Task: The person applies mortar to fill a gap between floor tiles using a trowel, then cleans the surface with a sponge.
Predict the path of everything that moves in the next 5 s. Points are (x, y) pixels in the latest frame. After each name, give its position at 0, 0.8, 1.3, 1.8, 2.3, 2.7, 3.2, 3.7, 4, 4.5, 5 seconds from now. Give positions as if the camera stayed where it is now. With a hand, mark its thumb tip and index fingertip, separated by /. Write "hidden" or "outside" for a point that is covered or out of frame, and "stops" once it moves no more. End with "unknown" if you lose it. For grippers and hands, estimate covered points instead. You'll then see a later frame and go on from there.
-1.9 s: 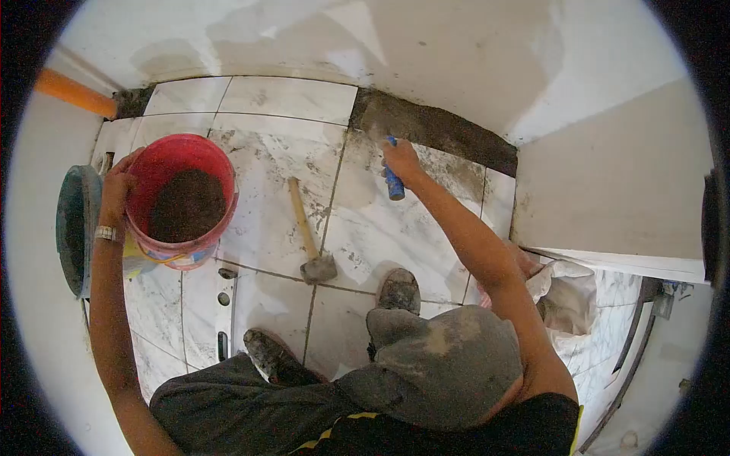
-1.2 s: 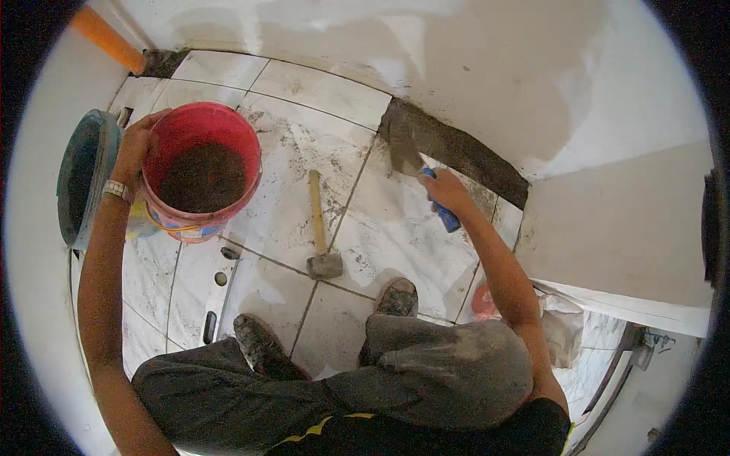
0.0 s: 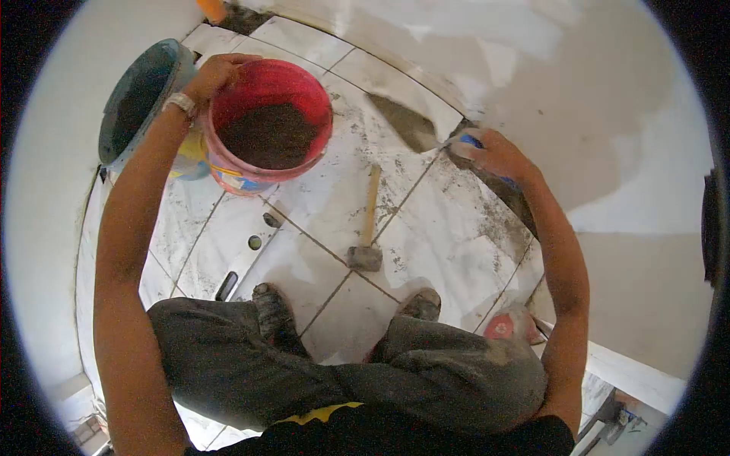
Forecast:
trowel with blue handle: (445, 144) (489, 174) (489, 162) (486, 165) (487, 164) (508, 196) (486, 198) (485, 202) (472, 194) stops
right hand: (456, 153)/(460, 149) (496, 189)/(502, 182) (491, 174)/(501, 171) (485, 173)/(496, 173) (485, 174)/(492, 175) (505, 202)/(514, 209) (481, 207)/(482, 219) (484, 203)/(481, 212) (473, 198)/(473, 208) (471, 208)/(482, 208) (477, 212)/(486, 206)

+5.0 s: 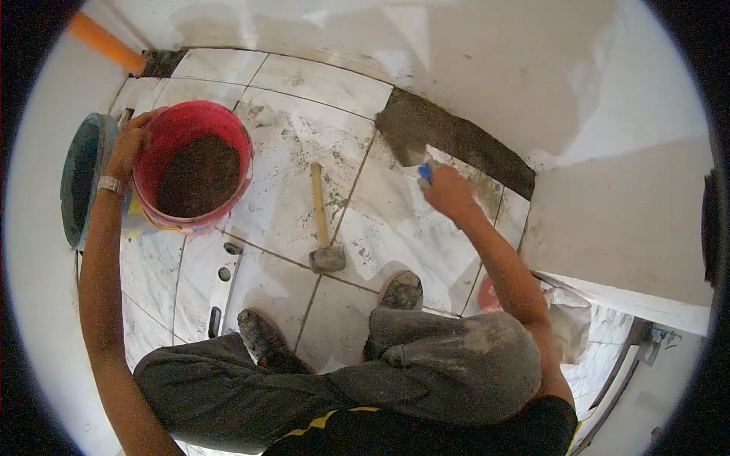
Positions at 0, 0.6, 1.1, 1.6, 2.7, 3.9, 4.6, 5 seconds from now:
trowel with blue handle: (421, 166) (408, 143) (399, 135) (460, 163) (501, 190) (458, 168) (519, 201) (497, 204)
left hand: (153, 130)/(166, 110) (157, 131)/(174, 106) (168, 119)/(183, 100) (156, 125)/(174, 101) (147, 127)/(159, 110) stops
right hand: (426, 181)/(435, 172) (405, 163)/(414, 161) (398, 148)/(405, 149) (456, 172)/(466, 178) (501, 197)/(505, 201) (455, 179)/(464, 183) (513, 207)/(523, 211) (494, 206)/(498, 213)

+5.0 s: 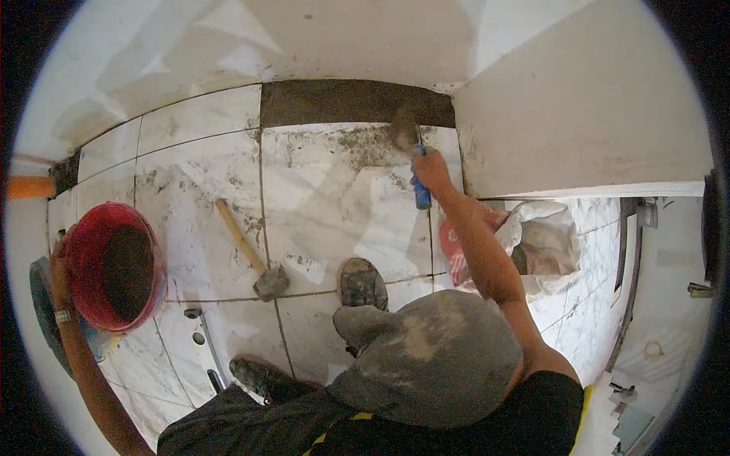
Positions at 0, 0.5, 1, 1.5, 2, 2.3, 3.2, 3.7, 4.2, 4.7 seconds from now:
trowel with blue handle: (416, 148) (287, 163) (146, 281) (179, 196) (442, 118) (441, 126) (419, 154) (404, 139) (405, 124) (414, 132)
red bucket of mortar: (113, 268) (119, 256) (130, 270) (124, 256) (120, 261) (118, 259) (118, 261) (116, 260) (116, 265) (112, 266)
left hand: (70, 255)/(72, 230) (77, 239)/(83, 213) (92, 240)/(101, 215) (82, 234)/(89, 216) (77, 253)/(83, 214) (79, 250)/(86, 213) (79, 251)/(86, 216) (76, 252)/(83, 218) (75, 257)/(81, 224) (72, 259)/(76, 228)
right hand: (413, 151)/(422, 156) (315, 176)/(314, 153) (157, 272)/(156, 262) (211, 191)/(204, 175) (449, 134)/(454, 123) (441, 144)/(454, 140) (425, 153)/(425, 161) (403, 144)/(408, 151) (406, 135)/(413, 124) (413, 130)/(414, 140)

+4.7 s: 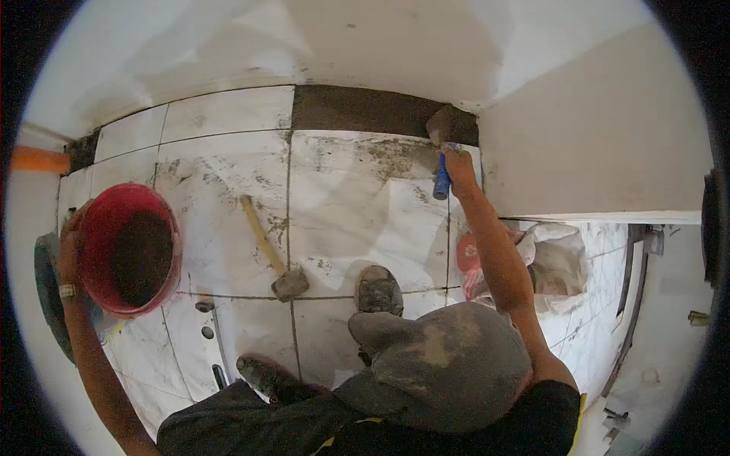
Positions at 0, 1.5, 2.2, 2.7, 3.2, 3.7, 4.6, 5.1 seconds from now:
trowel with blue handle: (441, 148) (358, 129) (407, 146) (404, 142) (461, 158) (436, 149) (397, 121) (374, 114)
red bucket of mortar: (128, 250) (129, 253) (128, 263) (129, 264) (126, 262) (127, 265) (128, 268) (132, 337)
left hand: (86, 238)/(93, 206) (88, 229)/(93, 206) (86, 246)/(87, 220) (84, 241)/(85, 221) (82, 257)/(83, 225) (82, 262)/(83, 226) (82, 267)/(83, 244) (107, 369)/(93, 346)
right hand: (441, 146)/(441, 156) (360, 141)/(370, 134) (408, 159)/(418, 152) (410, 155)/(419, 146) (458, 160)/(459, 169) (432, 151)/(430, 157) (394, 153)/(400, 130) (377, 149)/(383, 125)

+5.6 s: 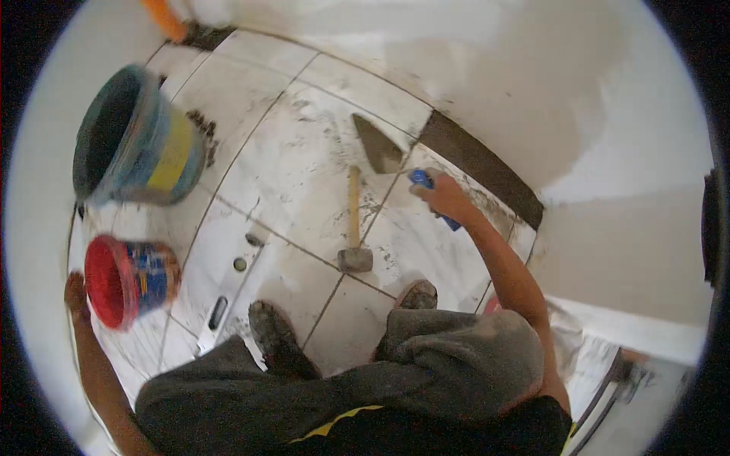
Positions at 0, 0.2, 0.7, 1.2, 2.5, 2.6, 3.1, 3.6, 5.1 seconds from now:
trowel with blue handle: (405, 171) (386, 162) (283, 140) (266, 130) stops
mallet with wooden handle: (354, 230) (354, 230) (354, 230) (355, 221) (477, 257) (485, 264) (448, 383) (483, 408) (496, 397)
teal bucket with yellow label: (139, 139) (139, 139) (139, 139) (139, 139) (255, 132) (253, 131) (290, 167) stops
left hand: (76, 280)/(72, 269) (33, 261)/(32, 251) (274, 28)/(285, 20) (209, 41)/(203, 14) (271, 47)/(261, 72) (301, 52)/(291, 72) (388, 111)/(377, 119) (343, 110)/(335, 117) outside
right hand: (415, 188)/(423, 184) (401, 185)/(407, 180) (300, 166)/(305, 151) (350, 249)/(346, 225) (459, 286)/(466, 260) (469, 294)/(477, 269) (424, 406)/(430, 391) (468, 400)/(480, 401) (436, 305)/(437, 299)

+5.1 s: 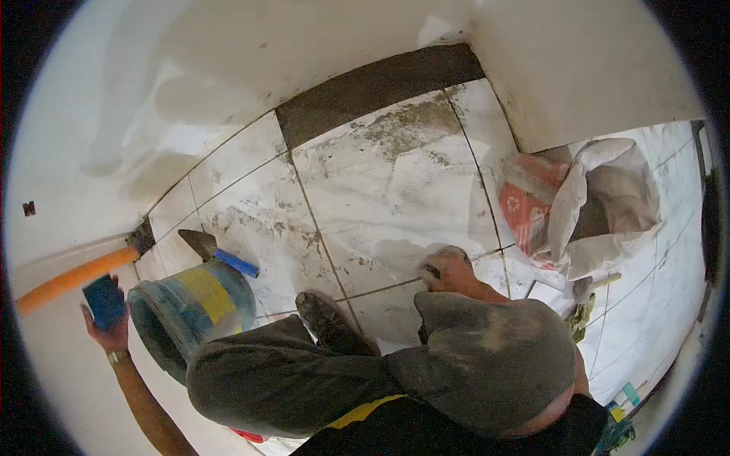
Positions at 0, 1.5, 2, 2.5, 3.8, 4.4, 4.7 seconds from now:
blue sponge: (104, 301) (411, 61) (383, 79) (401, 84) (280, 121) (274, 138) (259, 125)
left hand: (90, 302)/(103, 277) (417, 50)/(415, 51) (398, 58)/(400, 58) (415, 81)/(415, 76) (284, 114)/(289, 104) (278, 130)/(285, 127) (258, 108)/(264, 109)
right hand: (425, 275)/(425, 266) (427, 263)/(429, 255) (426, 261)/(427, 256) (424, 264)/(424, 253) (423, 257)/(424, 250) stops

